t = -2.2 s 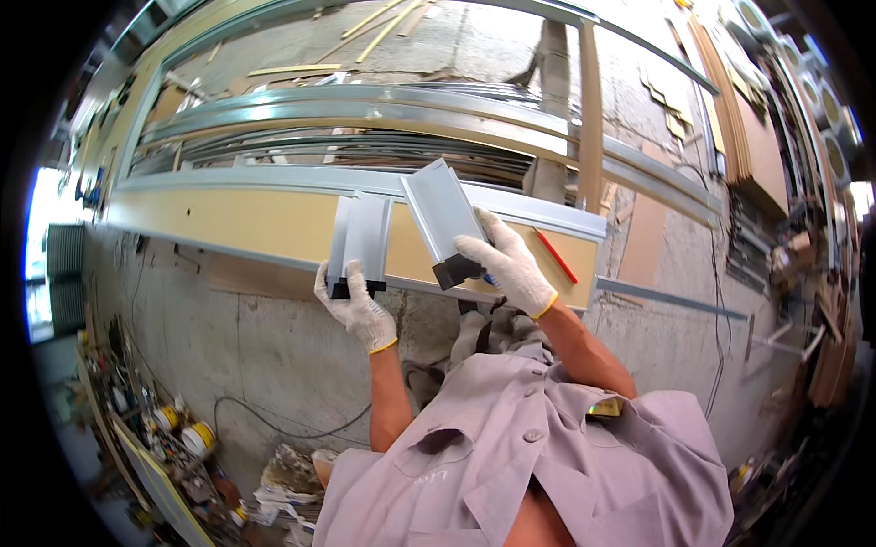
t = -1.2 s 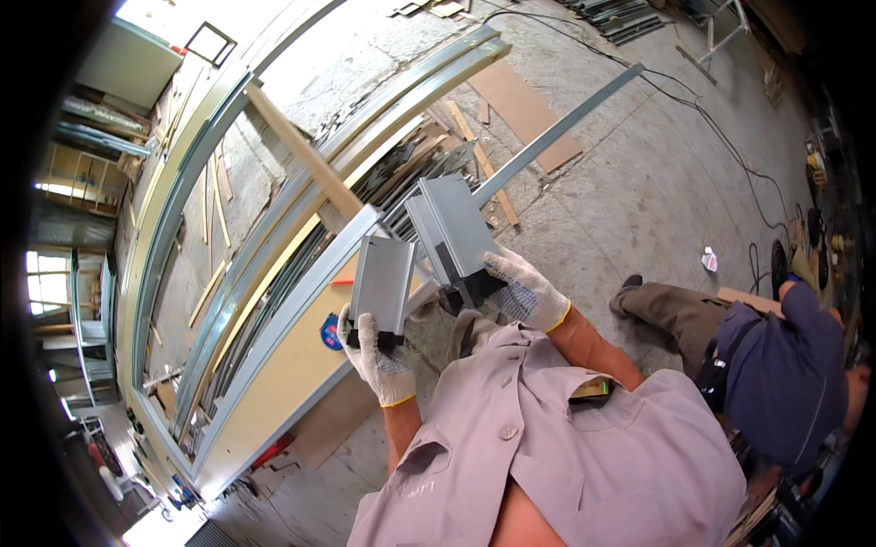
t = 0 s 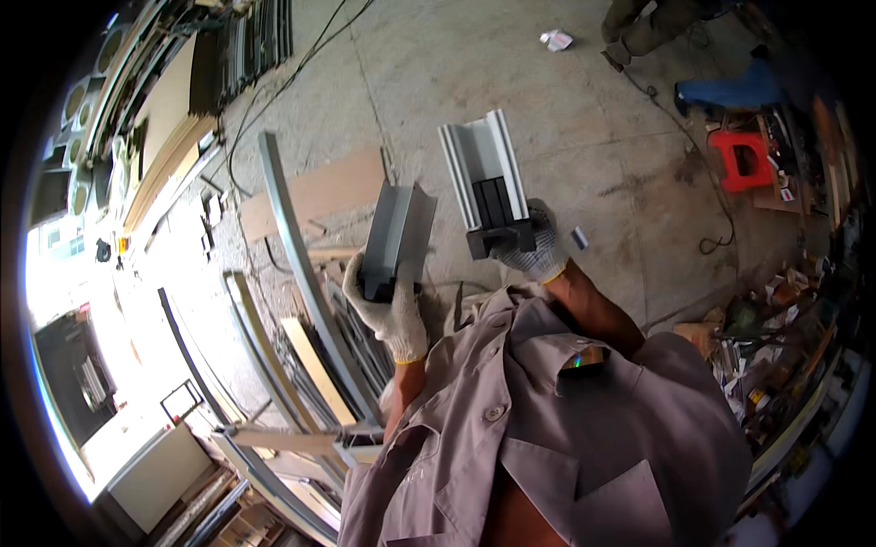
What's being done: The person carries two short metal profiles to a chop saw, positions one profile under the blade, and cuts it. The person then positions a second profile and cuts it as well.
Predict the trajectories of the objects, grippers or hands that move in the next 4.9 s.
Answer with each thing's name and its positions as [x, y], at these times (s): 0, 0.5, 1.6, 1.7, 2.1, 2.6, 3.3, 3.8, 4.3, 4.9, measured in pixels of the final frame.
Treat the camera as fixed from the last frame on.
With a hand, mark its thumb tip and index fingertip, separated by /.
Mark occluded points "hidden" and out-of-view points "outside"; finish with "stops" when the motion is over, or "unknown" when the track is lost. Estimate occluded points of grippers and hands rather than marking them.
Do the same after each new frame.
short aluminium profile with black end cap: [398, 239] [415, 94] outside outside outside hidden hidden hidden hidden hidden
short aluminium profile: [483, 170] [530, 62] outside outside outside outside hidden hidden hidden hidden
black plastic end cap: [500, 230] [533, 104] outside outside outside outside hidden hidden hidden hidden
left hand: [407, 270]/[360, 260] [407, 108]/[379, 106] outside outside outside unknown
right hand: [524, 212]/[494, 210] [546, 90]/[519, 83] outside outside outside outside unknown

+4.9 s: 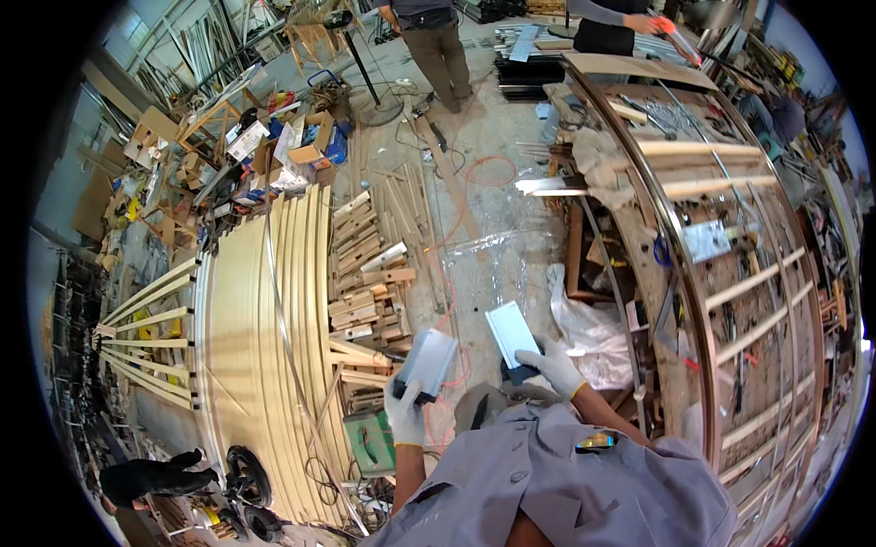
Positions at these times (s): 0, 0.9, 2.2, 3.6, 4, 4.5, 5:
short aluminium profile with black end cap: [427, 364] [406, 81] [396, 11] [294, 35] [268, 43] [248, 55] [248, 54]
short aluminium profile: [512, 335] [464, 89] [426, 12] [303, 18] [279, 29] [262, 40] [268, 40]
black plastic end cap: [523, 371] [467, 102] [429, 14] [310, 14] [284, 26] [264, 39] [266, 41]
left hand: [414, 382]/[403, 373] [391, 83]/[392, 87] [387, 13]/[393, 14] [292, 34]/[293, 37] [264, 43]/[265, 45] [244, 55]/[246, 56] [243, 54]/[245, 56]
right hand: [519, 354]/[525, 340] [464, 87]/[472, 98] [426, 10]/[432, 15] [305, 14]/[306, 19] [281, 25]/[283, 29] [263, 37]/[266, 41] [266, 38]/[271, 41]

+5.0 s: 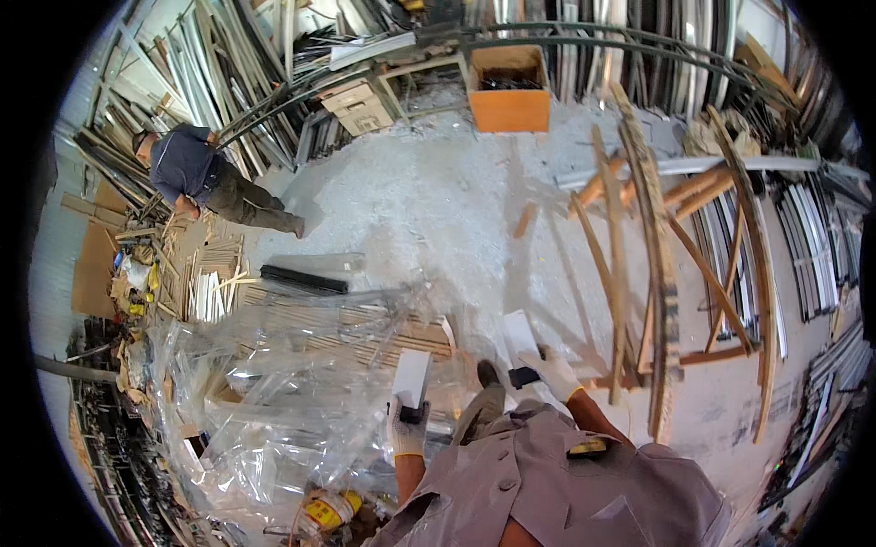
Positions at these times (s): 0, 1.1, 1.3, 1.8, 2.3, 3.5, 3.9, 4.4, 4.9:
short aluminium profile with black end cap: [411, 383] [346, 130] [342, 104] [346, 81] [339, 66] [330, 77] [318, 78] [328, 82] [330, 80]
short aluminium profile: [517, 339] [396, 116] [387, 98] [385, 72] [362, 64] [375, 80] [374, 94] [360, 94] [351, 92]
black plastic end cap: [524, 375] [394, 124] [381, 106] [378, 75] [367, 59] [363, 84] [362, 95] [347, 92] [340, 89]
left hand: [392, 396]/[397, 392] [331, 140]/[346, 133] [327, 111]/[339, 108] [334, 88]/[343, 90] [328, 69]/[337, 75] [323, 78]/[325, 86] [313, 81]/[312, 81] [321, 88]/[321, 83] [323, 84]/[316, 84]
right hand: [524, 355]/[535, 348] [404, 115]/[405, 126] [392, 96]/[390, 108] [381, 69]/[389, 81] [362, 66]/[372, 63] [369, 79]/[380, 88] [368, 92]/[379, 100] [353, 90]/[365, 97] [344, 88]/[358, 94]

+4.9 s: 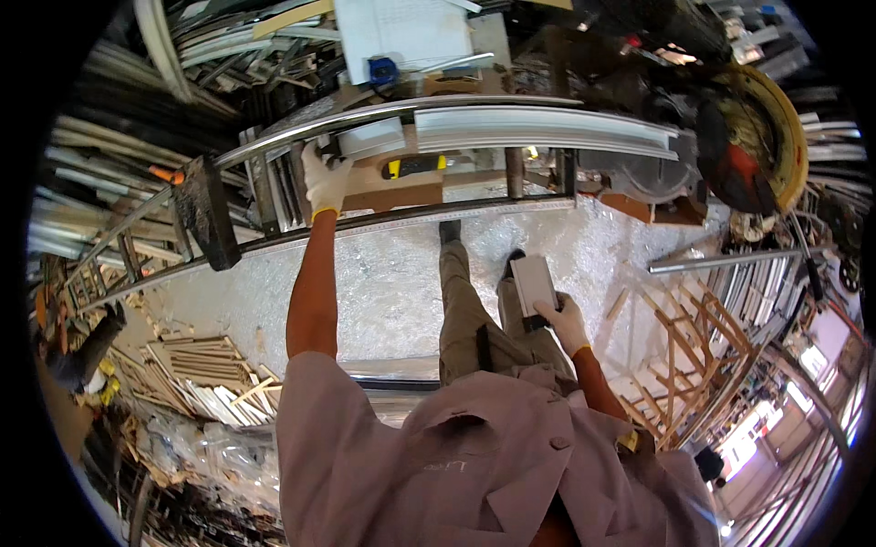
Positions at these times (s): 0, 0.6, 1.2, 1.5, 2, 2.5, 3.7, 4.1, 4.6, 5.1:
short aluminium profile: [534, 286] [519, 249] [477, 274] [441, 313] [394, 321] [391, 301] [385, 317] [387, 312] [379, 293] [375, 282]
black plastic end cap: [538, 321] [542, 290] [569, 297] [538, 230] [435, 37] stops
long aluminium profile: [550, 129] [550, 129] [550, 129] [550, 129] [550, 129] [550, 129] [416, 79] [427, 63] [402, 78] [395, 87]
left hand: [351, 156]/[314, 142] [538, 266]/[504, 254] [486, 283]/[461, 269] [443, 323]/[429, 305] [396, 336]/[379, 321] [386, 316]/[374, 299] [381, 330]/[369, 314] [381, 325]/[371, 309] [374, 308]/[362, 293] [376, 298]/[358, 281]
right hand: [538, 304]/[552, 296] [526, 295]/[555, 264] [581, 291]/[572, 281] [550, 226]/[547, 203] [421, 43]/[455, 15] [438, 47]/[466, 28] [374, 98]/[382, 96] [385, 69]/[397, 63] [348, 103]/[370, 85] [370, 95]/[363, 106]

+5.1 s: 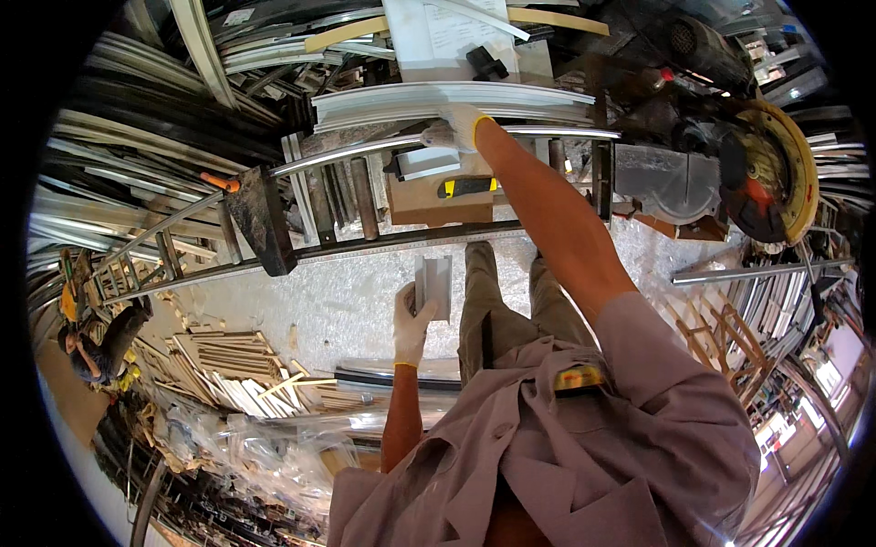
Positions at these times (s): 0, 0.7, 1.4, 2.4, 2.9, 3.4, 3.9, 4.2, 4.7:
short aluminium profile: [433, 287] [440, 290] [569, 207] [666, 168] [668, 176] [657, 183] [663, 188] [668, 185] [674, 174]
long aluminium profile: [456, 103] [476, 95] stops
left hand: [433, 302]/[416, 285] [440, 305]/[421, 285] [559, 214]/[554, 194] [659, 177]/[659, 147] [649, 182]/[664, 165] [640, 197]/[652, 179] [657, 205]/[653, 187] [657, 197]/[661, 178] [664, 180]/[670, 156]
right hand: [433, 109]/[426, 119] [452, 164]/[458, 158] [586, 265]/[584, 265] [634, 319]/[628, 318] [620, 327]/[612, 327] [620, 321]/[611, 320] stops

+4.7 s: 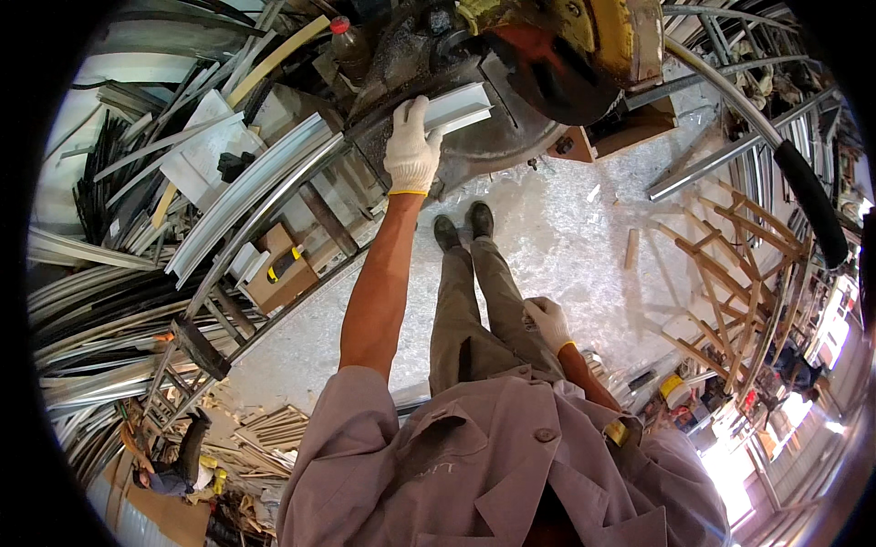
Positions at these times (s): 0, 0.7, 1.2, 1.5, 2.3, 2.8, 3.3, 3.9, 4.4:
short aluminium profile: [450, 112] [468, 101] [475, 101] [483, 100] [483, 102] [478, 97] [450, 113] [452, 111] [463, 98]
left hand: [443, 129]/[424, 98] [456, 126]/[458, 107] [463, 125]/[471, 107] [470, 126]/[477, 107] [469, 128]/[468, 110] [471, 119]/[458, 108] [455, 121]/[440, 111] [456, 119]/[438, 106] [458, 116]/[439, 102]
right hand: [528, 303]/[523, 307] [563, 272]/[562, 278] [554, 276]/[554, 282] [549, 274]/[549, 282] [545, 266]/[544, 273] [580, 270]/[577, 274] [710, 180]/[704, 182] outside outside

